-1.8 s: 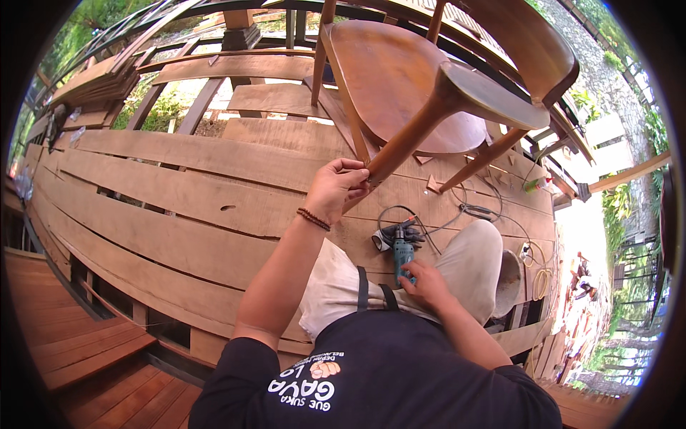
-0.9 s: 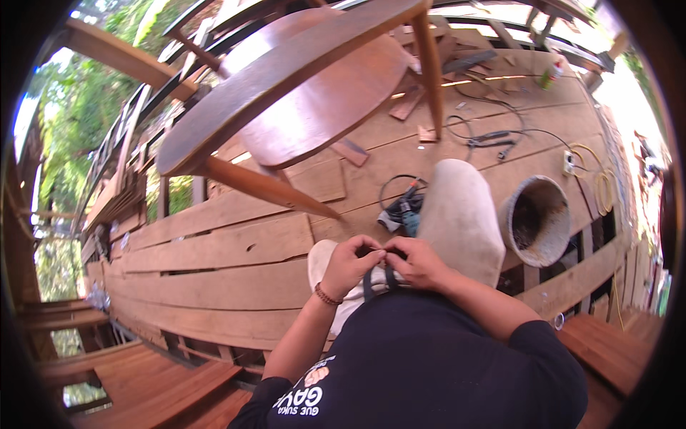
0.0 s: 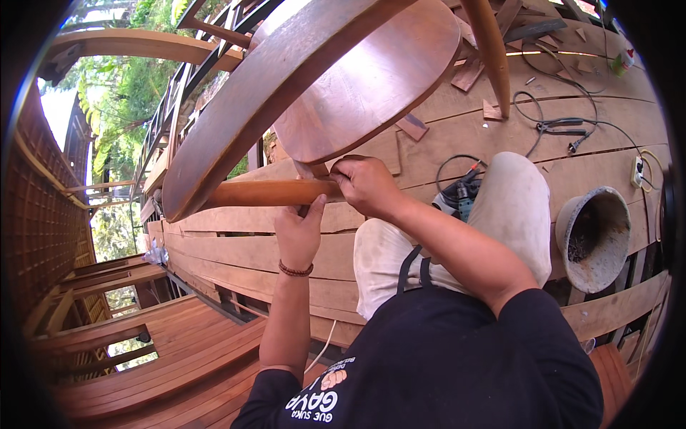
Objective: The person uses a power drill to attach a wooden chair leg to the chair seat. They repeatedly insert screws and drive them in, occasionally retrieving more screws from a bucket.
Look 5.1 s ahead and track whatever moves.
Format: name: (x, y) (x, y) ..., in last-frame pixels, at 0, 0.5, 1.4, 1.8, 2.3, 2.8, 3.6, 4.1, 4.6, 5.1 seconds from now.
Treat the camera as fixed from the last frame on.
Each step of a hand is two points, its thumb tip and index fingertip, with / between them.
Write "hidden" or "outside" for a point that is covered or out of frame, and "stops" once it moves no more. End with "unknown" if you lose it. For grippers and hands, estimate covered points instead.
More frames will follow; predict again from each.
small dark screw: hidden hidden hidden hidden hidden (572, 239) (606, 236) (611, 235) (613, 205) hidden
left hand: (323, 197)/(314, 184) (308, 194)/(295, 177) (277, 177)/(272, 182) (277, 174)/(273, 179) (274, 177)/(272, 179) (276, 179)/(275, 179) (286, 175)/(283, 175) (291, 171)/(286, 170) (266, 187)/(251, 187) (269, 196)/(259, 197)
right hand: (336, 175)/(336, 175) (396, 180)/(398, 175) (589, 251)/(587, 248) (574, 251)/(573, 247) (572, 246)/(570, 246) (575, 241)/(574, 241) (610, 239)/(607, 230) (612, 238)/(610, 233) (611, 207)/(611, 204) (566, 116)/(561, 112)

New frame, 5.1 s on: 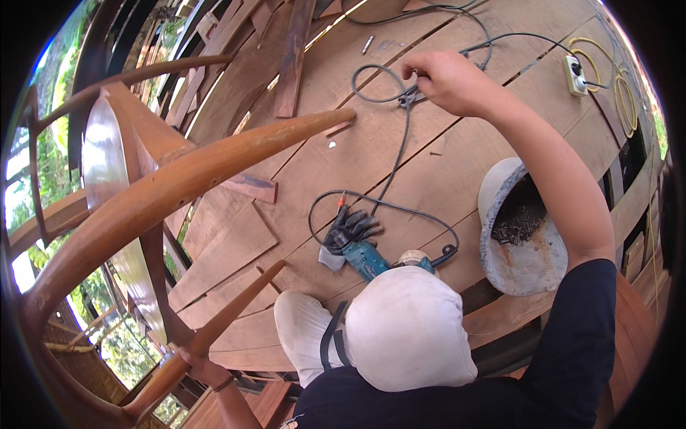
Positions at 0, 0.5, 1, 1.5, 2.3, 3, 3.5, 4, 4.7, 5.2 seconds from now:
teal power drill: (368, 261) (376, 262) (380, 262) (358, 276) (362, 294) (335, 286) (342, 293) (350, 271) (333, 285) (329, 318)
gray bucket of screws: (523, 228) (523, 228) (523, 228) (523, 228) (523, 228) (523, 228) (578, 187) (596, 177) stops
black and gray work glove: (345, 233) (345, 233) (345, 233) (345, 233) (347, 240) (367, 155) stops
metal screwdriver bit: (368, 45) (368, 45) (368, 45) (368, 45) (368, 45) (368, 45) (368, 45) (368, 45) (368, 45) (355, 91)
left hand: (180, 349)/(180, 342) (265, 322)/(266, 314) (363, 240)/(362, 245) (337, 266)/(339, 260) (333, 280)/(336, 280) (325, 278)/(328, 278) (321, 276)/(324, 278) (332, 251)/(330, 251) (348, 292)/(341, 284) (320, 321)/(316, 314)
right hand: (424, 81)/(414, 78) (386, 260)/(392, 245) (403, 278)/(402, 268) (387, 300)/(381, 286) (360, 254)/(355, 250) (457, 253)/(442, 244) (561, 234)/(554, 222) (481, 207)/(478, 203) (382, 72)/(377, 62) (381, 50)/(382, 48)

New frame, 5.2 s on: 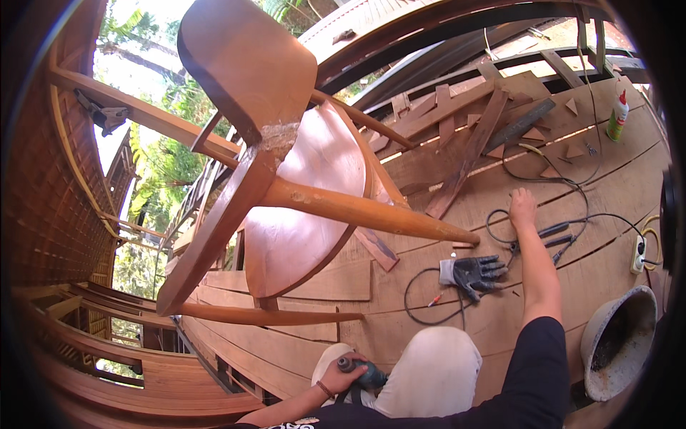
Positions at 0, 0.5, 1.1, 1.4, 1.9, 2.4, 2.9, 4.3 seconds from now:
teal power drill: (364, 373) (318, 370) (279, 394) (282, 392) (269, 393) (273, 399) (279, 408) (283, 413)
metal screwdriver bit: (489, 225) (439, 303) (245, 390) (247, 391) (243, 365) (235, 358) (243, 366) (253, 378)
left hand: (366, 367)/(366, 361) (315, 368)/(309, 365) (281, 390)/(280, 388) (284, 391)/(282, 387) (262, 376)/(267, 378) (238, 382)/(243, 383) (240, 395)/(242, 395) (245, 400)/(246, 399)
right hand: (512, 201)/(514, 199) (450, 303)/(455, 296) (257, 390)/(254, 385) (259, 392)/(255, 387) (302, 405)/(284, 382) (324, 413)/(292, 392) (325, 409)/(299, 390) (325, 409)/(309, 397)

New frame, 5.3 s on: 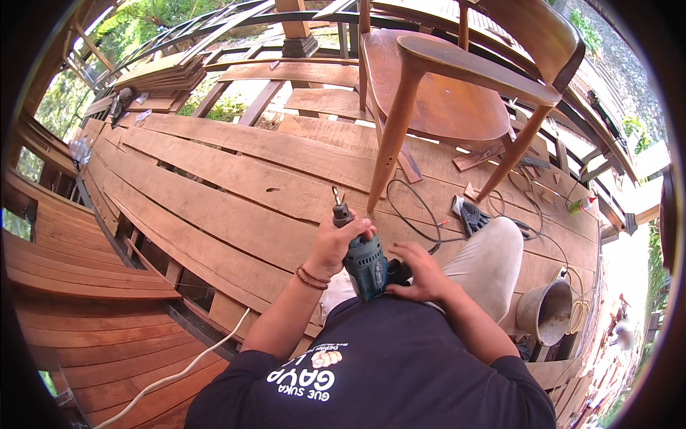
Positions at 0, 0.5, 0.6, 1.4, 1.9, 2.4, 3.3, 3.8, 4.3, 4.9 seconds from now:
teal power drill: (366, 264) (351, 273) (350, 273) (347, 273) (345, 272) (363, 265) (397, 253) (403, 246) (405, 244) (401, 240)
metal screwdriver bit: (336, 195) (317, 217) (315, 218) (313, 218) (310, 218) (333, 203) (377, 175) (391, 168) (390, 166) (390, 163)
left hand: (367, 223)/(361, 222) (346, 238)/(341, 239) (344, 239)/(340, 239) (341, 238)/(336, 237) (339, 238)/(334, 237) unknown
right hand: (397, 275)/(395, 247) (414, 199)/(408, 188) (412, 194)/(406, 187) (395, 167)/(397, 164) (397, 168)/(397, 165) (398, 165)/(399, 162) (411, 298)/(421, 244) (410, 290)/(428, 240) (415, 292)/(430, 236) (411, 276)/(431, 238)

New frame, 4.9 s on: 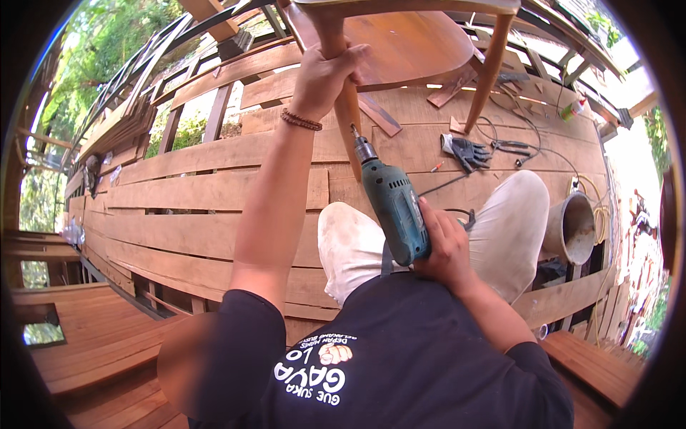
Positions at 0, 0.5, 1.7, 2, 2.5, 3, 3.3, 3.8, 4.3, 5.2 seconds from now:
teal power drill: (394, 209) (395, 204) (392, 211) (391, 210) (388, 209) (387, 209) (387, 208) (389, 209) (390, 208) (412, 207)
metal screwdriver bit: (355, 131) (355, 129) (353, 133) (353, 131) (352, 129) (352, 128) (352, 129) (354, 130) (355, 131) (387, 139)
left hand: (361, 50)/(357, 53) (362, 50)/(355, 53) (304, 66)/(341, 68) (307, 67)/(342, 73) (306, 66)/(340, 71) (309, 65)/(339, 69) (309, 67)/(336, 68) (313, 68)/(337, 67) (312, 71)/(339, 68) (325, 65)/(347, 63)
right hand: (418, 243)/(425, 198) (408, 236)/(422, 198) (410, 239)/(423, 203) (407, 240)/(424, 203) (413, 236)/(419, 198) (411, 235)/(417, 196) (411, 235)/(417, 195) (402, 235)/(419, 195) (403, 232)/(419, 195) (408, 250)/(429, 198)

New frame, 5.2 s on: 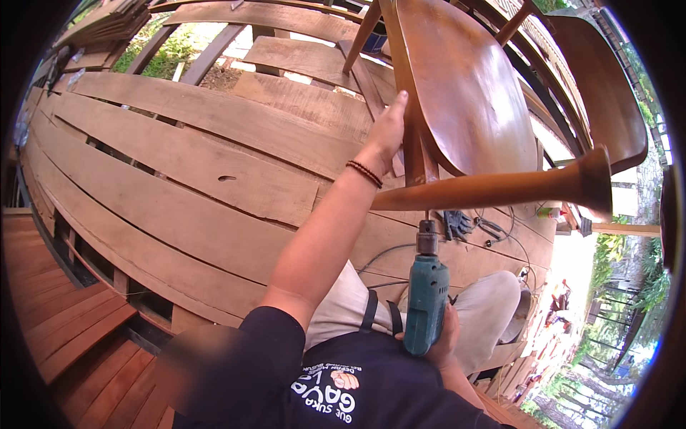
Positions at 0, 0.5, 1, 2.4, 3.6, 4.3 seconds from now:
teal power drill: (427, 297) (433, 319) (427, 330) (427, 326) (546, 312) (445, 310)
metal screwdriver bit: (427, 214) (439, 244) (436, 268) hidden (589, 244) (444, 232)
left hand: (402, 90)/(422, 100) (405, 48)/(427, 72) (400, 51)/(426, 75) (399, 49)/(423, 69) (397, 144)/(405, 143) (454, 250)/(451, 260)
right hand: (403, 330)/(453, 304) (400, 352)/(454, 319) (391, 361)/(442, 334) (399, 356)/(426, 326) (533, 344)/(541, 308) (425, 341)/(467, 305)

